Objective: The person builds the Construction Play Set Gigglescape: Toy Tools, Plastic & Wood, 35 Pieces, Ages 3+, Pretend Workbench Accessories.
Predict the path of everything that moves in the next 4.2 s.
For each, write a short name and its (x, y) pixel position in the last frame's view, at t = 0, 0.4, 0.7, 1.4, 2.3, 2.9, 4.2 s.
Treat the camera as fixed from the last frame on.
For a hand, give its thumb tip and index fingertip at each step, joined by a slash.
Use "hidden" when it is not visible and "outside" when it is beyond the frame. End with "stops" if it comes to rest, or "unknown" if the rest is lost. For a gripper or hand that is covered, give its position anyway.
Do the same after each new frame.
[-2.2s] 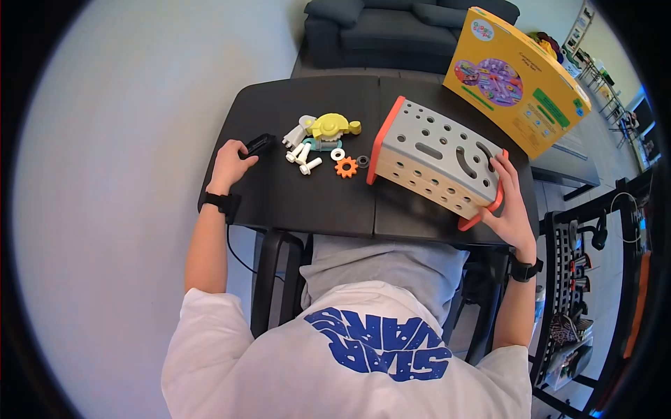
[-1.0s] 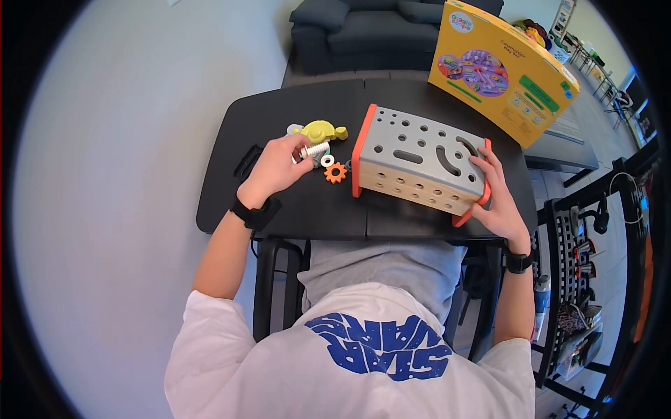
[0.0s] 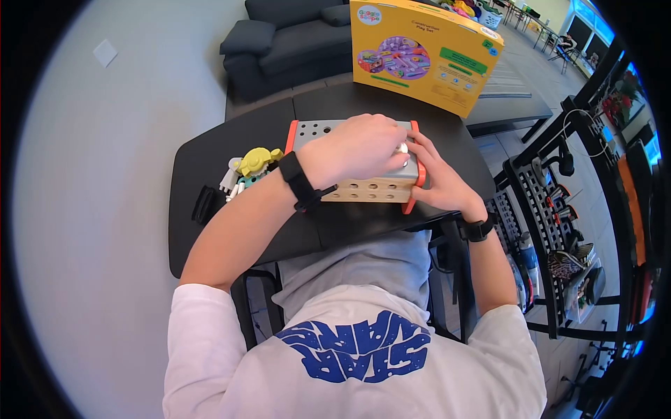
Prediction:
left hand: (399, 157)/(395, 146) (399, 155)/(409, 149) (405, 162)/(417, 157) (412, 153)/(422, 154) (407, 159)/(409, 152) (406, 165)/(411, 161) (409, 168)/(417, 162)

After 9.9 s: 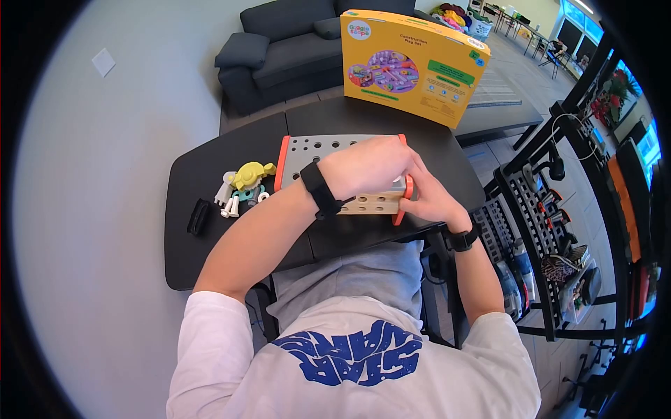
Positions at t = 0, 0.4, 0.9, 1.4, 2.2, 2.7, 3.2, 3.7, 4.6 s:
white toy bolt: (397, 180) hidden hidden hidden hidden hidden hidden (403, 160) (403, 160)
left hand: (390, 175)/(401, 171) (389, 175)/(389, 170) (383, 174)/(389, 172) (384, 179)/(391, 175) (391, 181)/(396, 176) (391, 190)/(396, 184) (390, 188)/(390, 180) (307, 160)/(299, 151) (250, 212)/(252, 202)
right hand: (403, 201)/(391, 157) (403, 201)/(393, 156) (403, 200)/(391, 157) (403, 201)/(391, 156) (401, 202)/(388, 161) (402, 199)/(387, 159) (405, 200)/(391, 159) (410, 194)/(389, 153) (397, 179)/(387, 152)

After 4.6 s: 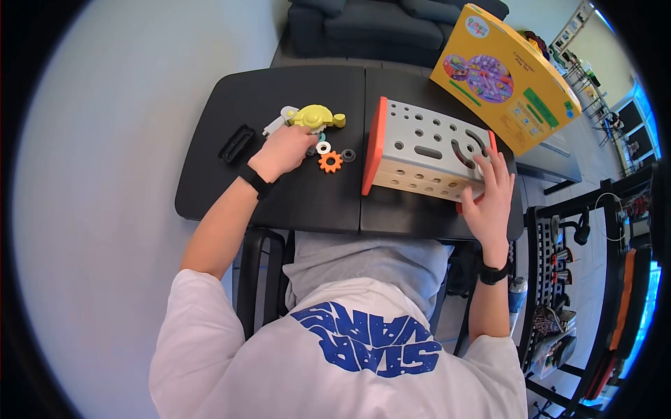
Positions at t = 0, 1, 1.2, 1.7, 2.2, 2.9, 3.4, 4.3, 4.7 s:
wooden toy toolbox with red ends: (430, 155) (441, 159) (441, 159) (441, 161) (439, 160) (435, 176) (448, 184) (442, 176) (434, 177)
gray toy bolt: hidden (432, 216) (449, 215) (481, 202) (478, 194) (452, 145) stops
left hand: (302, 157)/(308, 147) (393, 237)/(398, 221) (402, 236)/(409, 221) (385, 171)/(394, 148) (389, 174)/(398, 150) (388, 207)/(413, 192) (401, 230)/(420, 197) (388, 223)/(383, 199) (369, 220)/(374, 201)
right hand: (479, 186)/(481, 157) (408, 240)/(408, 225) (428, 235)/(431, 222) (457, 215)/(462, 204) (459, 201)/(466, 196) (469, 204)/(473, 199) (505, 182)/(505, 175) (468, 110)/(472, 106) (434, 108)/(438, 101)

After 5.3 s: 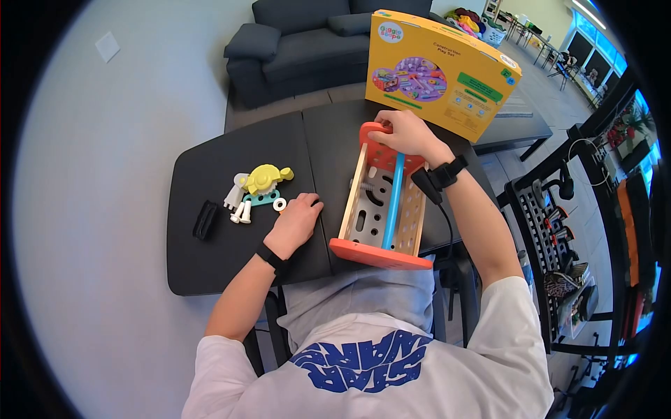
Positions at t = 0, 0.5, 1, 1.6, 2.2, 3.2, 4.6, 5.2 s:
gray toy nut: hidden hidden (338, 182) (342, 160) (357, 156) hidden (371, 191) (370, 192)
left hand: (312, 218)/(321, 204) (307, 216)/(316, 209) (338, 189)/(338, 170) (337, 163)/(333, 149) (351, 171)/(350, 159) (347, 185)/(351, 178) (347, 182)/(349, 181) (349, 195)/(351, 187)
right hand: (373, 136)/(381, 129) (389, 143)/(392, 131) (365, 180)/(355, 149) (351, 167)/(338, 147) (359, 165)/(355, 142) (375, 196)/(381, 191) (372, 194)/(373, 195) (370, 185)/(373, 190)

